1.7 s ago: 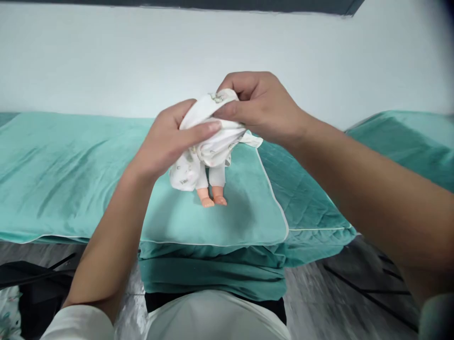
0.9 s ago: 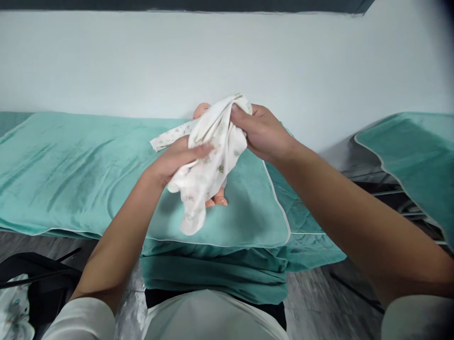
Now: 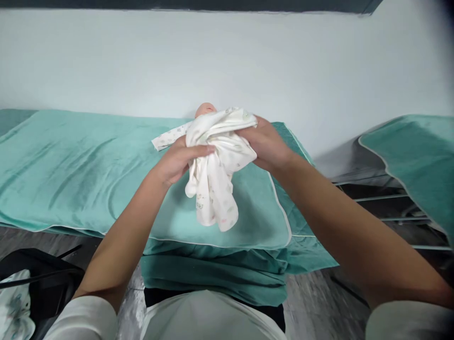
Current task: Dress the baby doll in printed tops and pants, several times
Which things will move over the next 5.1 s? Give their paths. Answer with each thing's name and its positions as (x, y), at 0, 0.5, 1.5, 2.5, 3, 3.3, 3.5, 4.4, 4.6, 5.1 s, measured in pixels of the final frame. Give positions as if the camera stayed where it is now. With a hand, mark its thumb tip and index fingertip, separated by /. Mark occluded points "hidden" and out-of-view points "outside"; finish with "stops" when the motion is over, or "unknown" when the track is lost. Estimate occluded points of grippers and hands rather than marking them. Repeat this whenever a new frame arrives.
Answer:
white printed baby pants: (218, 161) (219, 169) (216, 214) (220, 190) (226, 184) (235, 189) (228, 184) (222, 170) (222, 166) (219, 172)
baby doll: (206, 110) (206, 110) (206, 110) (219, 145) (221, 143) (221, 143) (222, 144) (219, 138) stops
left hand: (218, 149)/(218, 137) (223, 172)/(224, 160) (220, 197)/(222, 195) (219, 176)/(219, 171) (227, 174)/(229, 169) (234, 195)/(240, 181) (222, 177)/(226, 171) (210, 151)/(213, 146) (207, 151)/(212, 145) (210, 156)/(206, 151)
right hand: (226, 126)/(220, 131) (230, 127)/(222, 132) (227, 196)/(223, 191) (231, 170)/(230, 169) (240, 168)/(230, 166) unknown

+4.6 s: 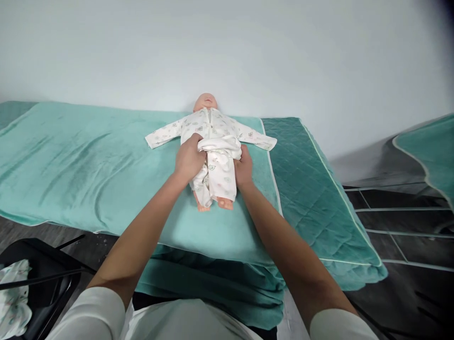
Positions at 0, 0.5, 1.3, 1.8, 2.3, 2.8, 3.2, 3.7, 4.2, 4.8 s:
white printed baby pants: (216, 170) (209, 179) (209, 176) (212, 175) (212, 173) (210, 174) (214, 175) (215, 181) (211, 181) (213, 197)
left hand: (200, 153)/(205, 145) (200, 160)/(198, 153) (195, 145)/(194, 145) (201, 156)/(198, 149) (200, 151)/(199, 147) (198, 151)/(196, 145) (213, 154)/(206, 154) (212, 165)/(213, 169) (195, 151)/(199, 161) (205, 201)/(205, 207)
right hand: (231, 152)/(230, 151) (201, 168)/(207, 163) (200, 166)/(196, 161) (202, 158)/(197, 152) (205, 147)/(203, 144) (206, 172)/(199, 162) (213, 161)/(205, 157) (207, 166)/(206, 162) (209, 173)/(203, 171) (210, 182)/(204, 180)

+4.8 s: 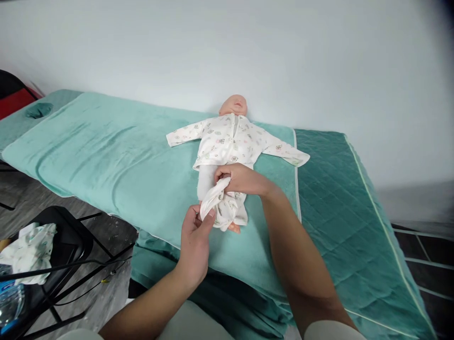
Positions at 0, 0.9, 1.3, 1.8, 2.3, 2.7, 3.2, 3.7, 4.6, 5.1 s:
white printed baby pants: (223, 206) (215, 213) (217, 208) (210, 198) (213, 190) (210, 197) (214, 191) (213, 191) (214, 183) (214, 183)
white printed baby top: (231, 141) (231, 141) (231, 141) (231, 141) (231, 141) (231, 141) (231, 141) (231, 141) (229, 129) (238, 132)
left hand: (213, 208)/(213, 214) (192, 212)/(194, 219) (192, 196)/(192, 200) (195, 165)/(194, 166) (194, 160)/(189, 157) (197, 185)/(192, 194) (198, 168)/(194, 174) (187, 162)/(188, 169) (215, 153)/(220, 144) (184, 136)/(184, 138)
right hand: (223, 189)/(217, 186) (213, 200)/(216, 200) (212, 196)/(215, 193) (210, 187)/(210, 185) (215, 168)/(217, 170) (207, 191)/(205, 178) (216, 173)/(215, 172) (208, 176)/(209, 168) (227, 160)/(226, 162) (248, 153)/(251, 155)

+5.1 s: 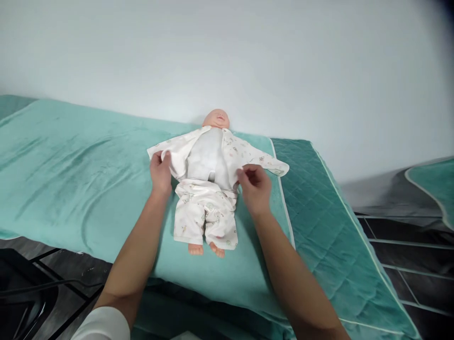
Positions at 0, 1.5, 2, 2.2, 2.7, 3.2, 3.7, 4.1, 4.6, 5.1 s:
white printed baby pants: (206, 212) (208, 214) (210, 217) (211, 218) (209, 217) (203, 212) (211, 206) (213, 207) stops
white printed baby top: (231, 154) (255, 163) stops
left hand: (168, 153)/(168, 155) (186, 177)/(185, 182) (191, 181)/(190, 180) (192, 191)/(194, 187) (189, 190)/(188, 189) (185, 171)/(186, 169) (183, 171)/(183, 169) (187, 172)/(188, 172) (192, 187)/(191, 179) (195, 189)/(190, 180)
right hand: (238, 170)/(241, 171) (238, 197)/(238, 201) (239, 199)/(236, 195) (234, 202)/(233, 196) (231, 206)/(232, 201) (230, 204)/(232, 205) (240, 171)/(244, 170) (233, 186)/(234, 177) (231, 180)/(231, 176) (224, 186)/(222, 186)

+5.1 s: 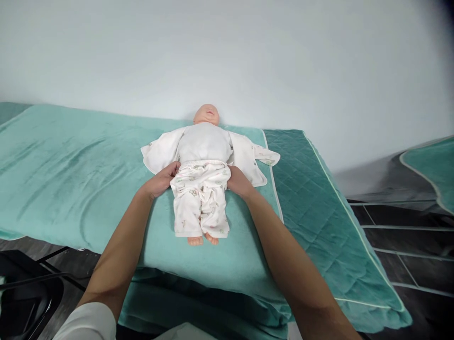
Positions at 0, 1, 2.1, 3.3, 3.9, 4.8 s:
white printed baby pants: (201, 196) (202, 190) (200, 187) (199, 186) (205, 188) (203, 188)
left hand: (186, 182)/(182, 174) (186, 154)/(182, 155) (179, 147)/(173, 143) (186, 140)/(186, 144) (183, 151)/(184, 148) (188, 164)/(194, 156)
right hand: (215, 179)/(214, 178) (229, 166)/(227, 160) (225, 149)/(228, 157) (218, 150)/(221, 150) (230, 150)/(237, 150) (222, 161)/(227, 163)

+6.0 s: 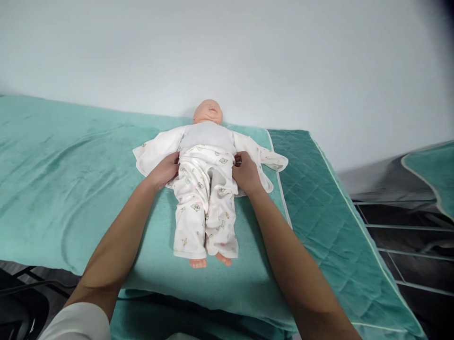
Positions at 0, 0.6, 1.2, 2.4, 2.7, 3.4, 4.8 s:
left hand: (189, 168)/(194, 158) (191, 166)/(193, 151) (184, 163)/(184, 166) (184, 149)/(189, 150) (181, 143)/(184, 144) (200, 136)/(192, 137) (181, 142)/(190, 134)
right hand: (230, 166)/(233, 159) (227, 164)/(231, 156) (227, 162)/(229, 160) (211, 156)/(216, 157) (208, 131)/(214, 137) (214, 139)/(222, 147) (226, 150)/(225, 150)

